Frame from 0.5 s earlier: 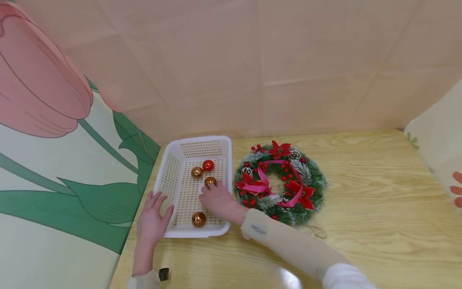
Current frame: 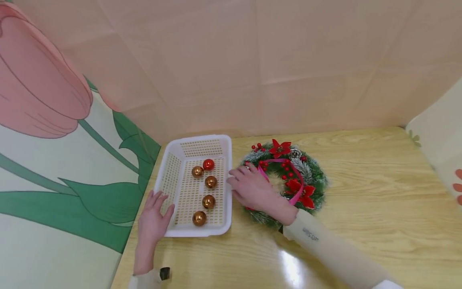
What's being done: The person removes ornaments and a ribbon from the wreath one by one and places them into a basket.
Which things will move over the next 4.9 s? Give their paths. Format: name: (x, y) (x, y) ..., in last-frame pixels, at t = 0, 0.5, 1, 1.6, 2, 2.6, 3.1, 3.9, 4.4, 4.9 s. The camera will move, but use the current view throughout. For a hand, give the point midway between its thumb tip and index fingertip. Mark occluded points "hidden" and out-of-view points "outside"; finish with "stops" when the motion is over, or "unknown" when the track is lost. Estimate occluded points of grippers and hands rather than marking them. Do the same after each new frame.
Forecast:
pink ribbon: (284, 161) (284, 161) (284, 161) (284, 161) (284, 161) (283, 160) (284, 161) (271, 152) (254, 143) (200, 137)
left hand: (178, 201) (177, 201) (178, 200) (248, 181) (286, 168) (281, 161) (276, 162) (271, 148) (255, 138) (193, 127)
right hand: (239, 186) (306, 160) (316, 174) stops

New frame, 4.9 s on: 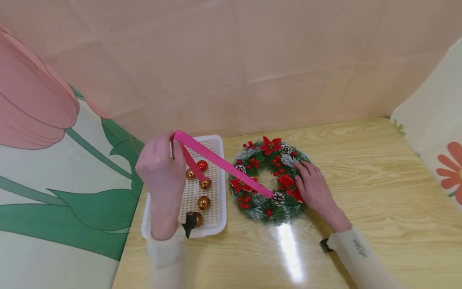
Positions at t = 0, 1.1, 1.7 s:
pink ribbon: (189, 141) (182, 161) (198, 177)
left hand: (182, 132) (178, 158) (196, 176)

